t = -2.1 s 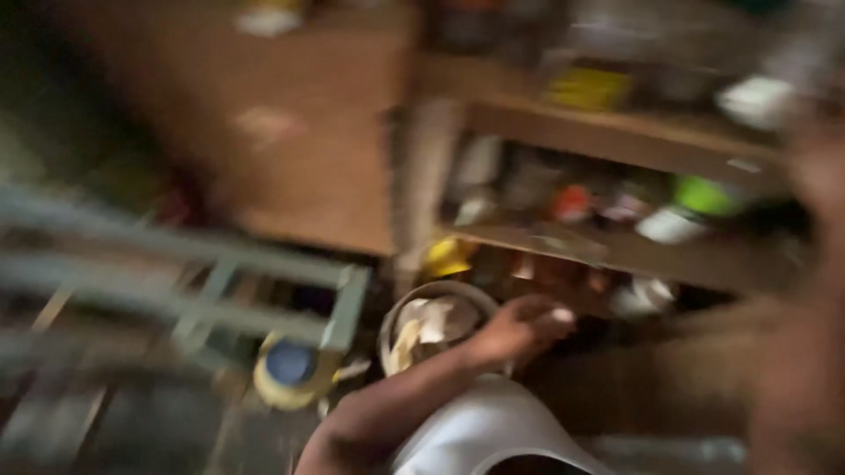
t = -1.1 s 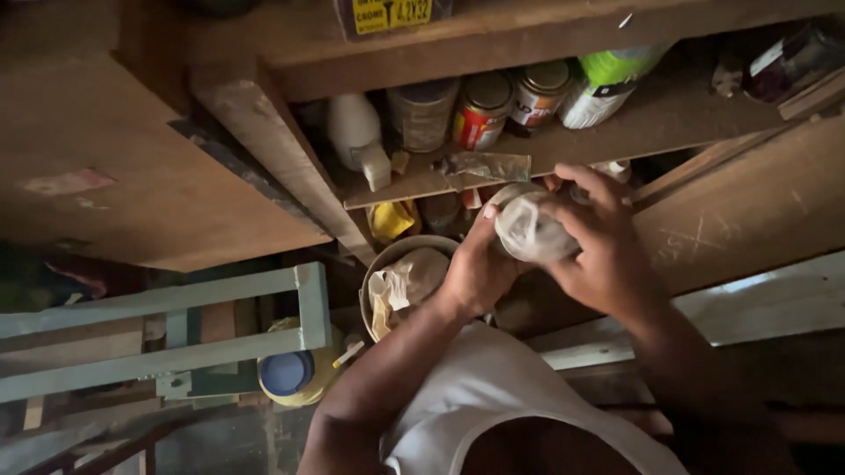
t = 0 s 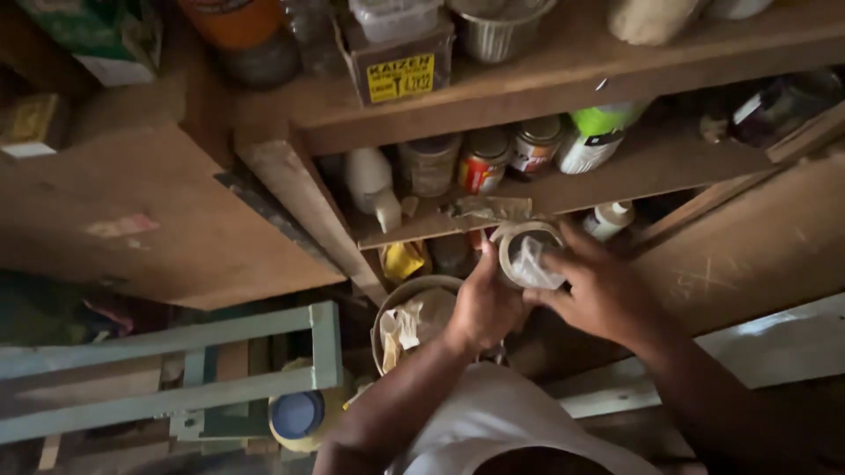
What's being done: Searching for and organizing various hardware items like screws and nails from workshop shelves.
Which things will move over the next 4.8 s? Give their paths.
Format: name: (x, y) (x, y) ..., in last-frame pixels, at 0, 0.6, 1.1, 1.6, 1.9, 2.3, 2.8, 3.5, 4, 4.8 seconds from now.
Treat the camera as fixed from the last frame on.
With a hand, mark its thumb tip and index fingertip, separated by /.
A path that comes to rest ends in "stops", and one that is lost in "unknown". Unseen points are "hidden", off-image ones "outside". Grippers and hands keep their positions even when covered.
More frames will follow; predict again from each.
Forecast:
small jar with a plastic bag in its mouth: (532, 256) outside (587, 2) stops
green and orange open carton: hidden hidden hidden hidden hidden outside outside outside (802, 252) (716, 176)
left hand: (485, 241)/(533, 231) (504, 264)/(529, 261) (464, 295)/(471, 288) (450, 309)/(453, 305) (467, 280)/(469, 274) (578, 118)/(591, 97) (585, 108)/(590, 92) (581, 104)/(580, 93) (578, 92)/(567, 90) (589, 91)/(580, 88)
right hand: (528, 301)/(538, 250) (564, 28)/outside unknown

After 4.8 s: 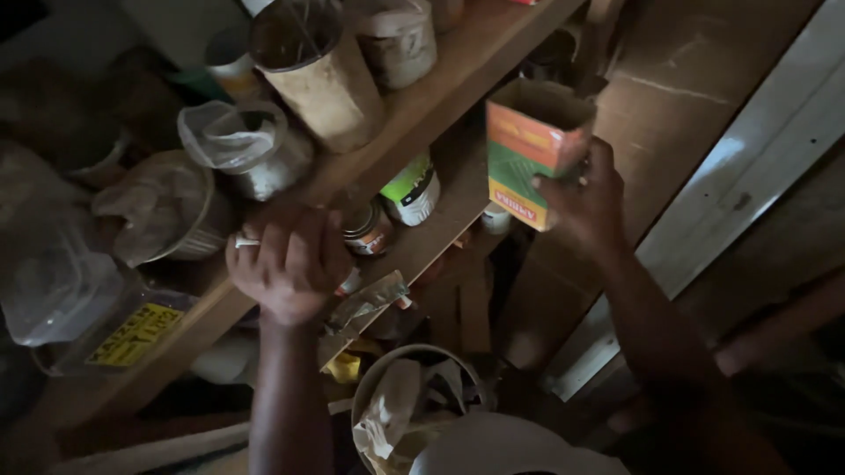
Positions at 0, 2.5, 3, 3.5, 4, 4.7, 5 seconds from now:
green and orange open carton: (535, 152) (476, 158) stops
worn cardboard box of screws: hidden outside (465, 328) (434, 349) (451, 327) (454, 338) (468, 340)
left hand: (327, 208)/(315, 213) (407, 270)/(383, 258) (447, 339)/(452, 308) (400, 366)/(414, 320) (443, 359)/(405, 311) (447, 360)/(409, 309) (454, 365)/(420, 306)
right hand: (538, 180)/(573, 146) (720, 158)/(745, 94) (494, 360)/(497, 320) (465, 395)/(438, 333) (502, 312)/(488, 297) (466, 359)/(435, 330) (468, 327)/(447, 313)

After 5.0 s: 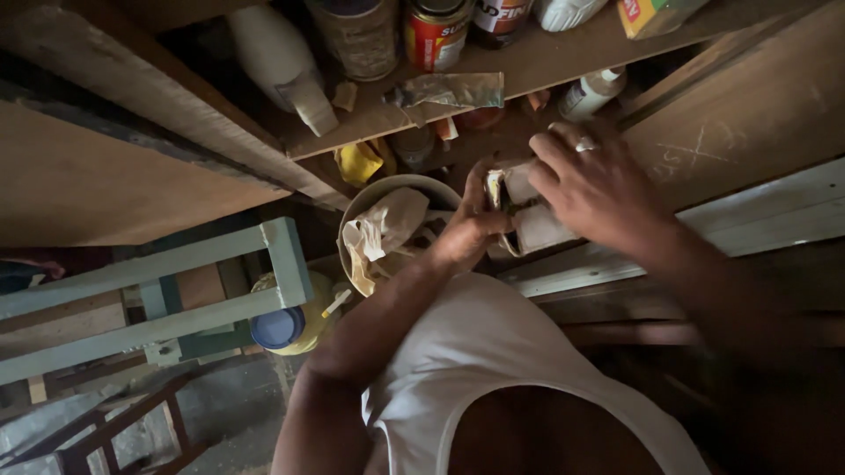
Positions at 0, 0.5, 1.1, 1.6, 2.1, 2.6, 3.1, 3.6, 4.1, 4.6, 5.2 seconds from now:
worn cardboard box of screws: (537, 207) (538, 213) (529, 201) (536, 180) (530, 173) (582, 138) outside outside outside outside hidden
left hand: (506, 226)/(491, 156) (505, 229)/(499, 154) (503, 222)/(493, 151) (507, 203)/(486, 140) (501, 199)/(477, 135) (555, 152)/(544, 100) (655, 10)/outside outside outside outside outside
right hand: (553, 191)/(543, 164) (556, 140)/(540, 117) (549, 196)/(546, 180) (669, 186)/(670, 156) (512, 229)/(535, 173) (558, 204)/(608, 137) outside outside outside outside outside

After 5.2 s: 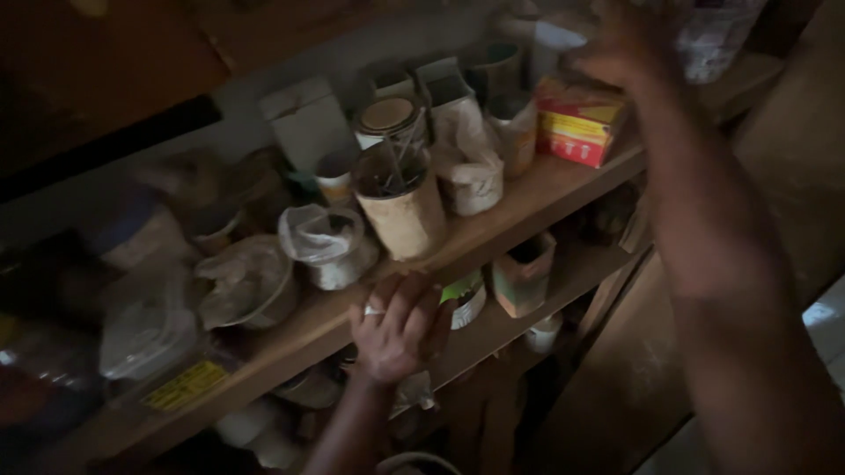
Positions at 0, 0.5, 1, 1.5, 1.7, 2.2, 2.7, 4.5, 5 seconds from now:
translucent white plastic box of nails: (560, 47) (688, 144) (474, 467) outside outside outside outside hidden hidden
translucent plastic box lid: (562, 29) (728, 104) (476, 462) outside outside outside outside hidden hidden
open white plastic box of bolts: (518, 26) hidden hidden hidden hidden hidden hidden (531, 24) (548, 80)
left hand: (449, 297)/(436, 286) (494, 363)/(474, 345) (451, 419)/(483, 424) (417, 426)/(434, 430) (402, 442)/(425, 441) (415, 438)/(448, 425) (441, 443)/(471, 434) (443, 319)/(430, 304) (432, 323)/(430, 301)
right hand: (568, 53)/outside (760, 144)/(800, 74) outside/(491, 421) (497, 463)/(490, 395) (508, 469)/(505, 397) outside/(466, 437) outside/(451, 437) (547, 37)/(552, 16) unknown

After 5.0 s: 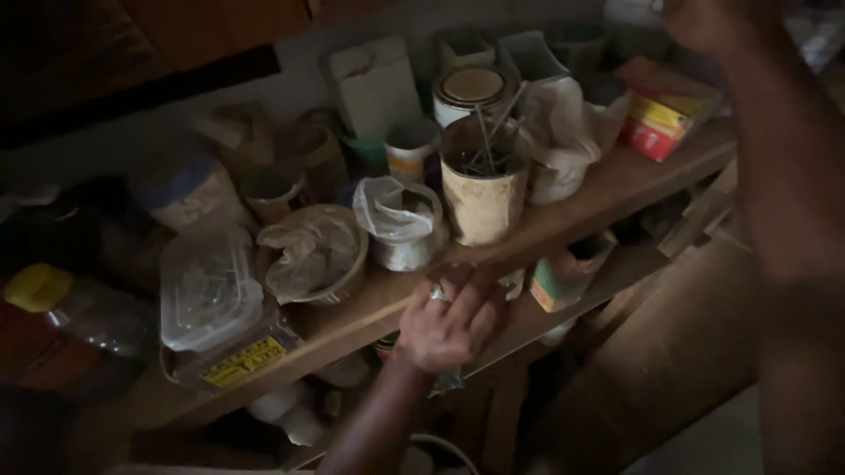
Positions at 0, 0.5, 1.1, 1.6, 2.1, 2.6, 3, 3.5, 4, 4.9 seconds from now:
open white plastic box of bolts: (639, 73) (723, 199) (482, 474) (482, 457) (487, 457) (483, 462) (474, 471) (630, 332) (646, 55) hidden
small plastic bag of fasteners: hidden hidden outside (521, 449) (530, 436) (509, 471) (477, 473) hidden hidden hidden
teal tub of screws and nails: (578, 49) (578, 49) (578, 49) (578, 49) (578, 49) (578, 49) (578, 49) (578, 49) (578, 49) (599, 59)
left hand: (495, 311)/(498, 289) (511, 376)/(498, 362) (439, 432)/(477, 430) (439, 434)/(475, 426) (439, 433)/(474, 425) (441, 435)/(479, 429) (437, 434)/(477, 434) (482, 411)/(489, 375) (470, 338)/(457, 330) (474, 336)/(458, 330)

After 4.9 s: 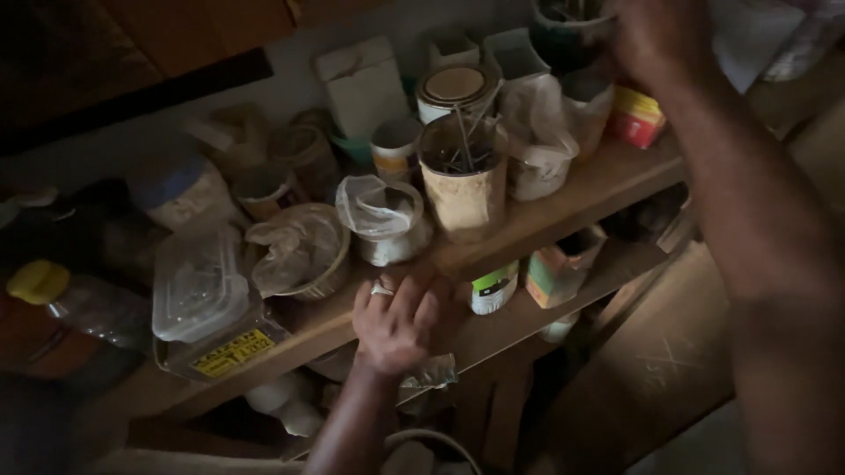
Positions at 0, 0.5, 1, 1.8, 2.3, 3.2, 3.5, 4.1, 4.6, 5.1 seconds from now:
teal tub of screws and nails: (576, 24) (576, 33) (575, 30) (574, 30) (578, 28) outside (661, 28) (428, 461) outside outside
left hand: (459, 288)/(443, 282) (464, 283)/(444, 279) (465, 286)/(443, 280) (464, 285)/(442, 282) (464, 285)/(443, 283) (460, 285)/(443, 285) (470, 303)/(448, 297) (371, 457)/(412, 414) outside/(390, 426) (364, 465)/(397, 422)
right hand: (612, 39)/(622, 18) (614, 61)/(619, 43) (616, 53)/(615, 36) (634, 39)/(619, 35) (629, 45)/(623, 36) (651, 13)/(647, 15) (732, 26)/(752, 17) outside outside outside

